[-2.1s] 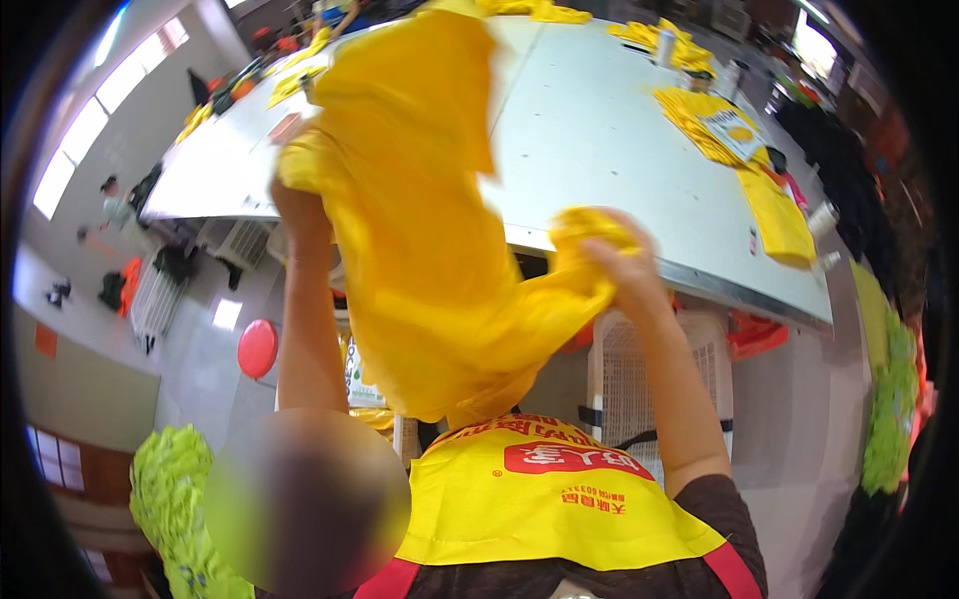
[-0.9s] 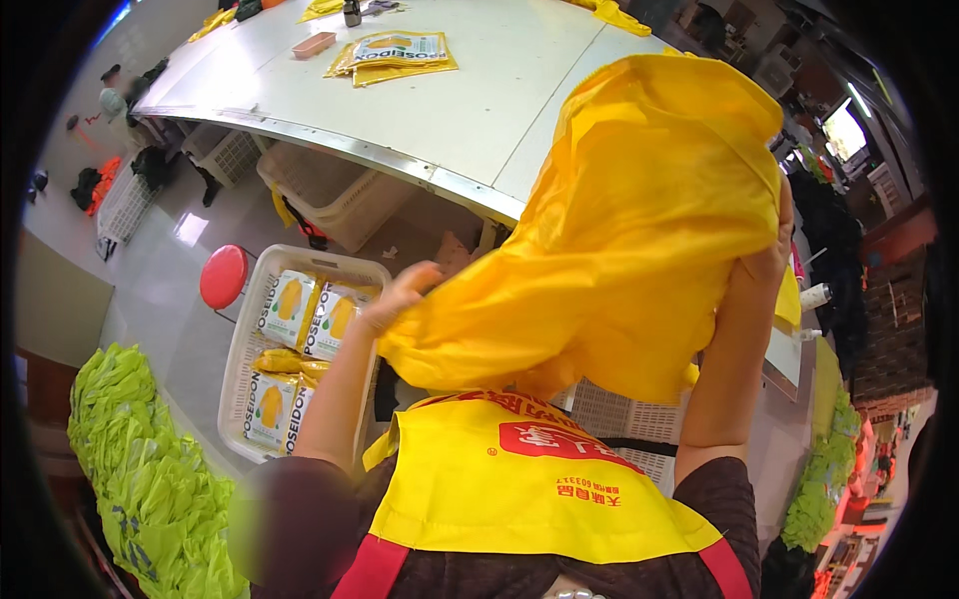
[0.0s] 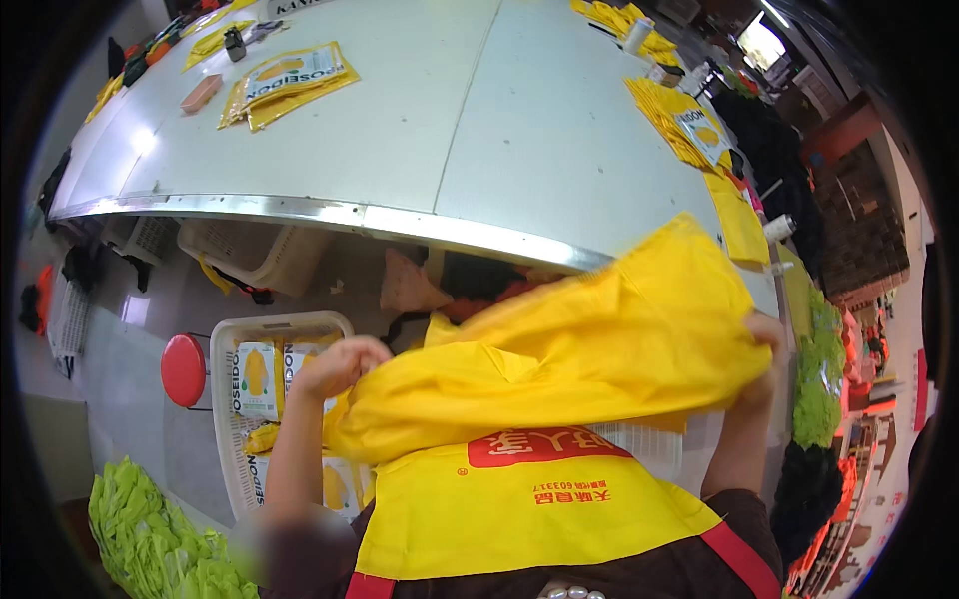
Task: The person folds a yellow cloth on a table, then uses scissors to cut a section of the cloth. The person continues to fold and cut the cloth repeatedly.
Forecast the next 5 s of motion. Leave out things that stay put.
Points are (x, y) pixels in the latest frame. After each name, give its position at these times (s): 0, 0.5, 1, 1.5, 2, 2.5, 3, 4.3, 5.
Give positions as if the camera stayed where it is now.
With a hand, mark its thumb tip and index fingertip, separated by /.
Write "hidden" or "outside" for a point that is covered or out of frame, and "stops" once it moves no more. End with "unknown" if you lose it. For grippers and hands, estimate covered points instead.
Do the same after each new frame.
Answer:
yellow hooded raincoat: (577, 352) (670, 197) (647, 58) (458, 169) (463, 175) (484, 167) (509, 164) (501, 148) (492, 162)
left hand: (368, 367)/(390, 360) (556, 282)/(556, 286) (110, 120)/(121, 134) (317, 90)/(301, 94) (424, 178)/(402, 150) (424, 195)/(391, 173) (463, 151)/(448, 138) (491, 180)/(495, 182) (515, 185)/(516, 186)
right hand: (746, 307)/(758, 276) (783, 197)/(770, 163) (755, 124)/(762, 96) (590, 81)/(603, 57) (576, 290)/(610, 264) (676, 185)/(685, 170) (611, 139)/(610, 120) (533, 162)/(516, 150) (518, 136)/(517, 139)

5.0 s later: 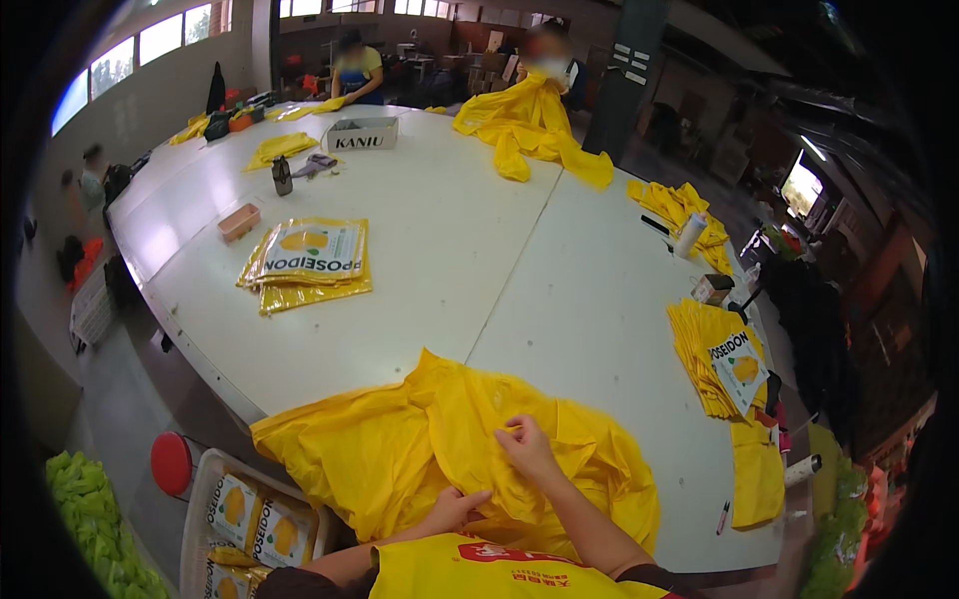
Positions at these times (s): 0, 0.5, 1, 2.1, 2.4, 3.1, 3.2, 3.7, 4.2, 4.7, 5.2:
yellow hooded raincoat: (465, 457) (442, 451) (476, 460) (485, 480) (488, 473) (491, 474) (482, 474) (490, 468) (499, 472) (486, 470) (492, 466)
left hand: (483, 488)/(487, 482) (500, 447)/(510, 453) (452, 444)/(473, 450) (433, 476)/(429, 459) (425, 440)/(422, 430) (413, 447)/(410, 446) (415, 445)/(411, 444) (413, 419)/(404, 414) (497, 449)/(502, 428) (536, 490)/(544, 461) (564, 455)/(563, 438)
right hand: (499, 433)/(500, 432) (465, 497)/(465, 494) (505, 496)/(530, 456) (554, 470)/(563, 448) (580, 442)/(586, 438) (556, 441)/(570, 423) (507, 482)/(518, 457) (476, 528)/(470, 497) (604, 410)/(608, 408) (613, 405)/(613, 409) (610, 406)/(611, 409)

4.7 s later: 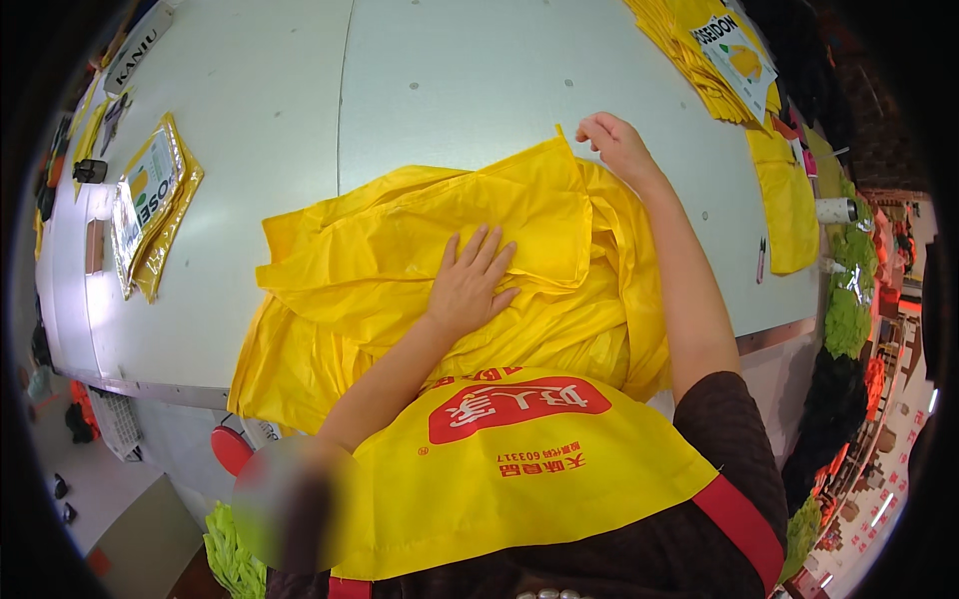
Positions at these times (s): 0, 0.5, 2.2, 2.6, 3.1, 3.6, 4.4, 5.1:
yellow hooded raincoat: (450, 270) (449, 273) (444, 276) (422, 275) (381, 304) (371, 313) (372, 312) (385, 312)
small pink thread snips: (760, 261) (760, 261) (580, 184) (572, 174) (511, 169) (358, 221) (311, 200) (357, 232)
left hand: (515, 290)/(510, 245) (531, 235)/(521, 208) (538, 152)/(540, 150) (539, 152)/(541, 151) (222, 299)/(227, 291) (280, 273)/(275, 257) (325, 258)/(318, 238) (337, 259)/(335, 248)
right hand: (581, 131)/(582, 135) (576, 137)/(581, 141) (576, 169)/(563, 181) (567, 151)/(554, 162) (501, 192)/(493, 189) (353, 251)/(355, 246) (303, 237)/(313, 236) (357, 236)/(379, 246)

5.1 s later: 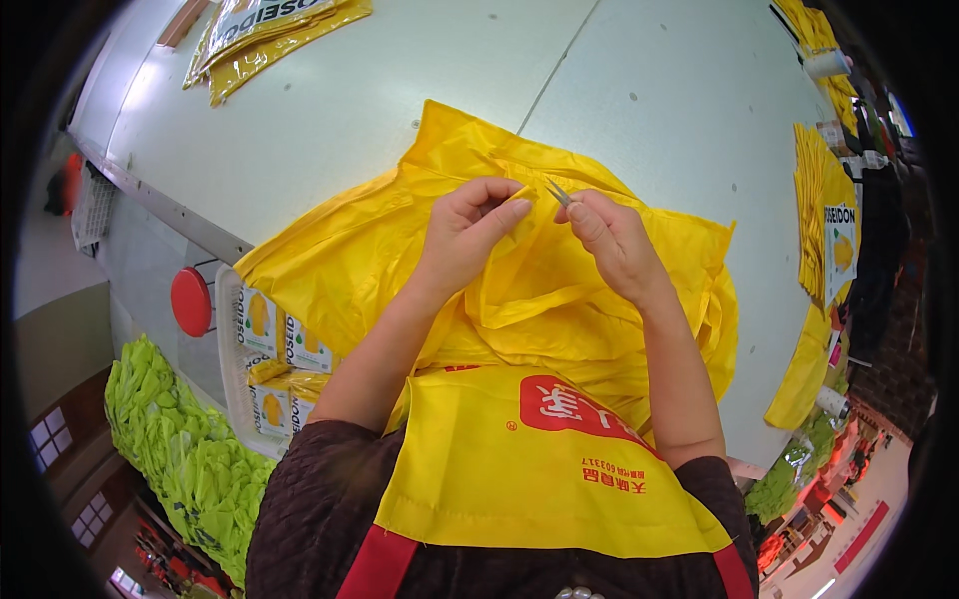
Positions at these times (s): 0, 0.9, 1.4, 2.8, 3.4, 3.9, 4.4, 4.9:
yellow hooded raincoat: (502, 277) (530, 273) (546, 286) (525, 283) (531, 278) (490, 260) (501, 271) (516, 281)
small pink thread snips: (565, 199) (780, 264) (744, 324) stops
left hand: (521, 207)/(522, 193) (408, 141)/(408, 137) (469, 212)/(465, 187) (491, 261)/(492, 220) (560, 301)/(569, 256) (572, 302)/(581, 261) (427, 228)/(412, 204) (512, 300)/(536, 254)
right hand: (573, 206)/(565, 223) (776, 265)/(769, 262) (680, 349)/(693, 322) (556, 357)/(553, 347) (645, 260)/(666, 237) (637, 268)/(675, 242) (569, 295)/(559, 258) (571, 358)/(561, 336)

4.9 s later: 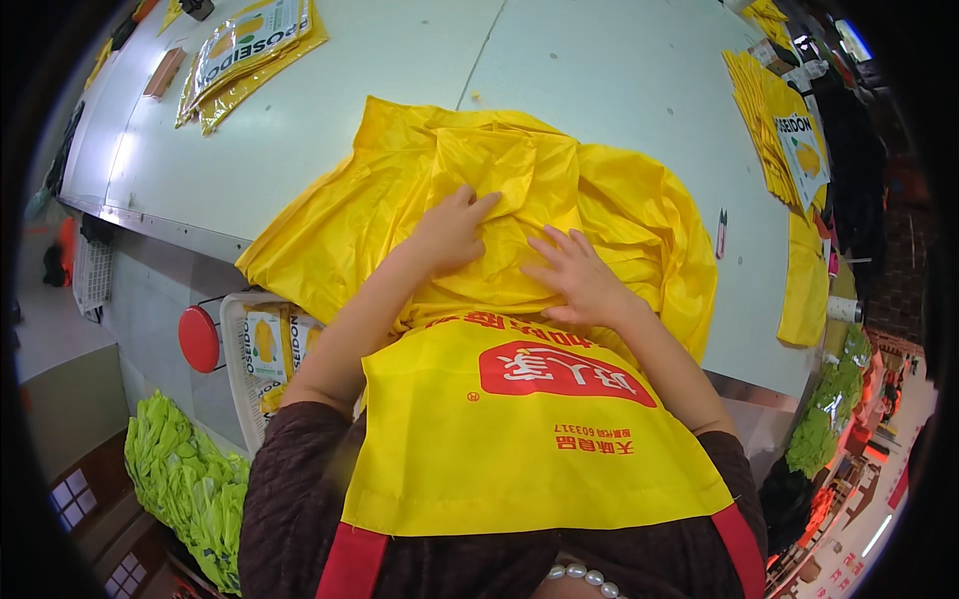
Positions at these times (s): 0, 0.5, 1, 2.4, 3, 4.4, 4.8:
left hand: (482, 241)/(495, 196) (473, 240)/(470, 225) (490, 244)/(490, 230) (505, 215)/(506, 210) (503, 220)/(509, 210) (509, 194)/(506, 177) (510, 175)/(508, 170)
right hand: (549, 284)/(533, 262) (531, 216)/(543, 216) (515, 250)/(508, 217) (520, 144)/(522, 140) (514, 186)/(499, 178) (524, 184)/(522, 179) (529, 181)/(525, 170)

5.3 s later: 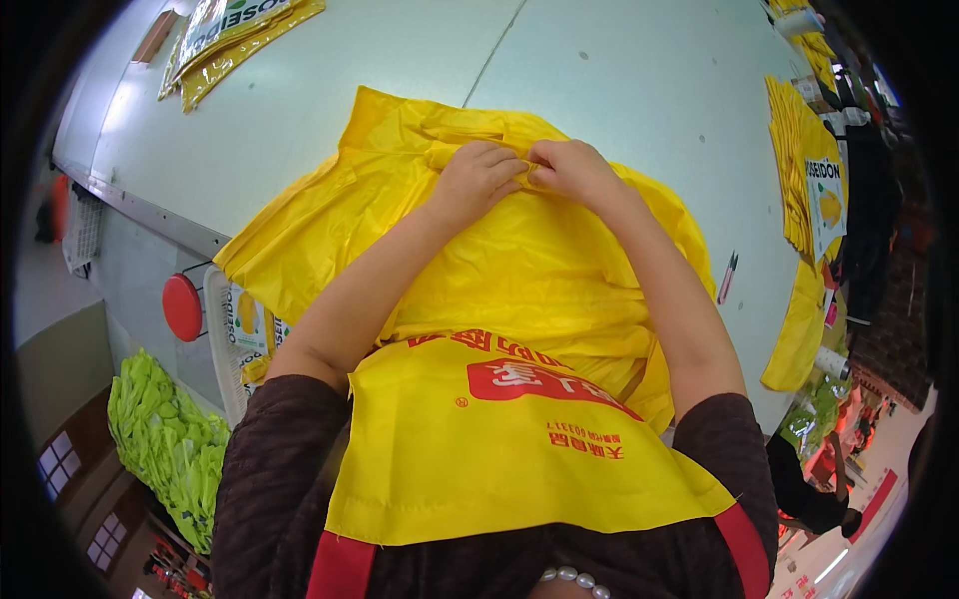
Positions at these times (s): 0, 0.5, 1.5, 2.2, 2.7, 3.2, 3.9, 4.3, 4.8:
yellow hooded raincoat: (487, 247) (477, 246) (467, 236) (495, 235) (501, 234) (510, 233) (515, 241) (512, 243) (501, 242)
left hand: (520, 185)/(525, 167) (516, 175)/(524, 151) (523, 169)/(521, 158) (523, 137)/(515, 136) (575, 175)/(598, 155) (601, 163)/(598, 161) (592, 174)/(584, 165) (597, 167)/(592, 153) (629, 184)/(624, 171)
right hand: (539, 180)/(540, 169) (552, 158)/(548, 155) (463, 117)/(467, 112) (610, 155)/(609, 153) (609, 144)/(609, 146) (624, 158)/(618, 161) (626, 164)/(624, 174) (627, 172)/(621, 175) (637, 174)/(628, 177)

